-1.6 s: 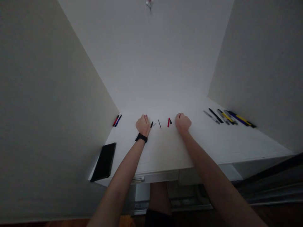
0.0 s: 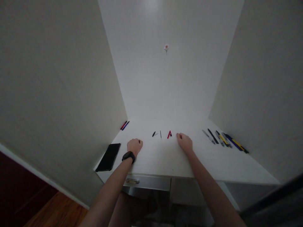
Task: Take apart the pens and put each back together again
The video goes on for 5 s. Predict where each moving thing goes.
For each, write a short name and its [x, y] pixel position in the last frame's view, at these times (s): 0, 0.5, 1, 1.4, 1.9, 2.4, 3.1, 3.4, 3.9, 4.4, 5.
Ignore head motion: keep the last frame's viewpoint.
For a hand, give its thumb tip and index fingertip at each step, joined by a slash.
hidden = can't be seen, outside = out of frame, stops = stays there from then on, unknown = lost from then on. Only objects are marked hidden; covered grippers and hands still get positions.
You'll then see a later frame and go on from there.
left hand: [140, 139]/[138, 143] [140, 141]/[140, 145] [144, 159]/[144, 151] [145, 160]/[143, 151] [145, 160]/[144, 150] [150, 151]/[147, 141] [158, 133]/[159, 131] [158, 132]/[159, 131] [161, 134]/[162, 133] [162, 135]/[163, 137] [158, 129]/[159, 130]
right hand: [178, 134]/[178, 138] [174, 130]/[176, 132] [175, 133]/[177, 136] [173, 139]/[176, 142] [179, 163]/[180, 167] [167, 138]/[167, 139] [163, 134]/[163, 136] [163, 133]/[163, 135] [171, 129]/[169, 130] [172, 129]/[171, 130] [165, 130]/[164, 131]

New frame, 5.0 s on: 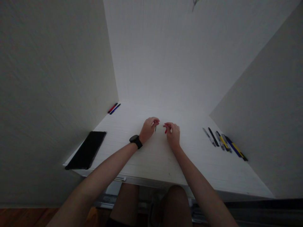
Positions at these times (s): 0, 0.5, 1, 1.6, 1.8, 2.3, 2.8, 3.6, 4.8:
red pen barrel: [166, 130] hidden hidden hidden hidden hidden [164, 127] [159, 124] [150, 117]
left hand: [157, 121]/[158, 123] [159, 121]/[159, 124] [159, 121]/[159, 124] [160, 122]/[160, 124] [160, 122]/[160, 124] [157, 119]/[156, 119] [154, 116]/[152, 117] [155, 118]/[154, 118] [150, 114]/[150, 114]
right hand: [166, 125]/[164, 125] [164, 125]/[163, 126] [164, 125]/[163, 126] [163, 125]/[162, 126] [163, 126]/[163, 126] [167, 125]/[167, 126] [165, 128]/[166, 130] [163, 127]/[160, 126] [170, 129]/[171, 129]

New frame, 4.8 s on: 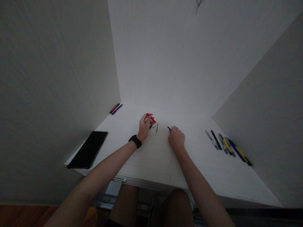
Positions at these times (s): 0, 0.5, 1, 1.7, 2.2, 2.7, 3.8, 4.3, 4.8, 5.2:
red pen barrel: [151, 118] [155, 120] [157, 122] [160, 124] [176, 120] hidden [162, 124] [166, 123] [172, 120] [169, 121]
thin pen refill: [157, 128] [157, 128] [157, 128] [157, 128] [157, 122] [157, 117] [148, 114] [158, 113] [172, 109] [166, 111]
left hand: [151, 115]/[152, 115] [156, 118]/[154, 118] [159, 120]/[156, 121] [161, 124]/[161, 123] [159, 133]/[161, 134] [154, 124]/[157, 125] [154, 117]/[156, 119] [153, 117]/[157, 119] [155, 126]/[155, 127] [155, 121]/[156, 123]
right hand: [171, 130]/[172, 130] [166, 128]/[164, 130] [164, 127]/[164, 130] [164, 127]/[163, 127] [178, 123]/[175, 127] unknown

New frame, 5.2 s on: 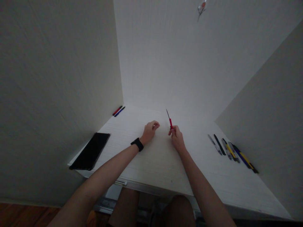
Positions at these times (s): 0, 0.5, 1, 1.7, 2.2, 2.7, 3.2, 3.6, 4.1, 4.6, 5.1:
red pen barrel: [171, 125] [164, 127] [163, 129] [163, 128] [164, 128] [165, 130] [172, 127] [169, 127] [166, 130] stops
black pen grip tip: [153, 129] [153, 129] [153, 129] [153, 129] [153, 129] [153, 129] [153, 128] [150, 118] [153, 121] [153, 121] [158, 127]
thin pen refill: [168, 114] [156, 120] [154, 122] [154, 121] [157, 123] [163, 120] [170, 118] [164, 121] [159, 125] [159, 124] hidden
left hand: [157, 124]/[158, 126] [148, 118]/[147, 118] [147, 116]/[147, 118] [150, 117]/[149, 119] [156, 119]/[155, 121] [162, 125]/[160, 125] [155, 129]/[154, 127] [152, 119]/[152, 119] [154, 119]/[152, 120] [154, 119]/[152, 120] [160, 127]/[159, 126]
right hand: [172, 129]/[170, 131] [168, 132]/[165, 132] [167, 132]/[164, 132] [168, 132]/[164, 132] [168, 130]/[165, 131] [165, 131]/[162, 132] [171, 127]/[168, 128] [170, 129]/[167, 129] [168, 131]/[164, 131] [168, 131]/[164, 131] [165, 133]/[167, 132]

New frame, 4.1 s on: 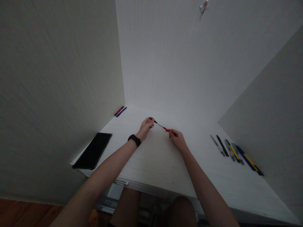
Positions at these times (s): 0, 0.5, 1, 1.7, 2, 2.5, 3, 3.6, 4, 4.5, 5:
black pen grip tip: [154, 121] [155, 121] [160, 127] [159, 127] [160, 127] [161, 125] [161, 125] [163, 127] stops
left hand: [155, 119]/[154, 121] [155, 119]/[154, 120] [162, 128]/[161, 126] [162, 128]/[161, 126] [162, 128]/[161, 127] [163, 128]/[162, 124] [162, 124]/[159, 125] [163, 126]/[163, 125] stops

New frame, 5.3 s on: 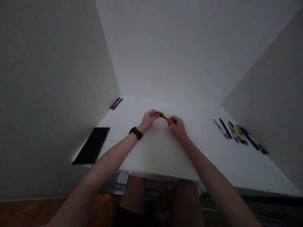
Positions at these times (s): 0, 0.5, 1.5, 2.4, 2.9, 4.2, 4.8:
red pen barrel: [168, 119] [167, 119] [169, 118] [212, 127] [240, 133] stops
blue pen with black grip: [117, 104] [117, 104] [117, 104] [117, 104] [119, 102] [163, 113] [162, 117]
left hand: [161, 114]/[161, 114] [161, 114]/[161, 114] [160, 112]/[161, 111] [161, 116]/[162, 117] [123, 105]/[124, 103] [164, 113]/[165, 112] [157, 109]/[162, 111]
right hand: [167, 118]/[168, 122] [167, 120]/[167, 122] [167, 118]/[165, 119] [234, 123]/[235, 125] [175, 122]/[179, 126] [167, 119]/[164, 121] [165, 120]/[161, 124]

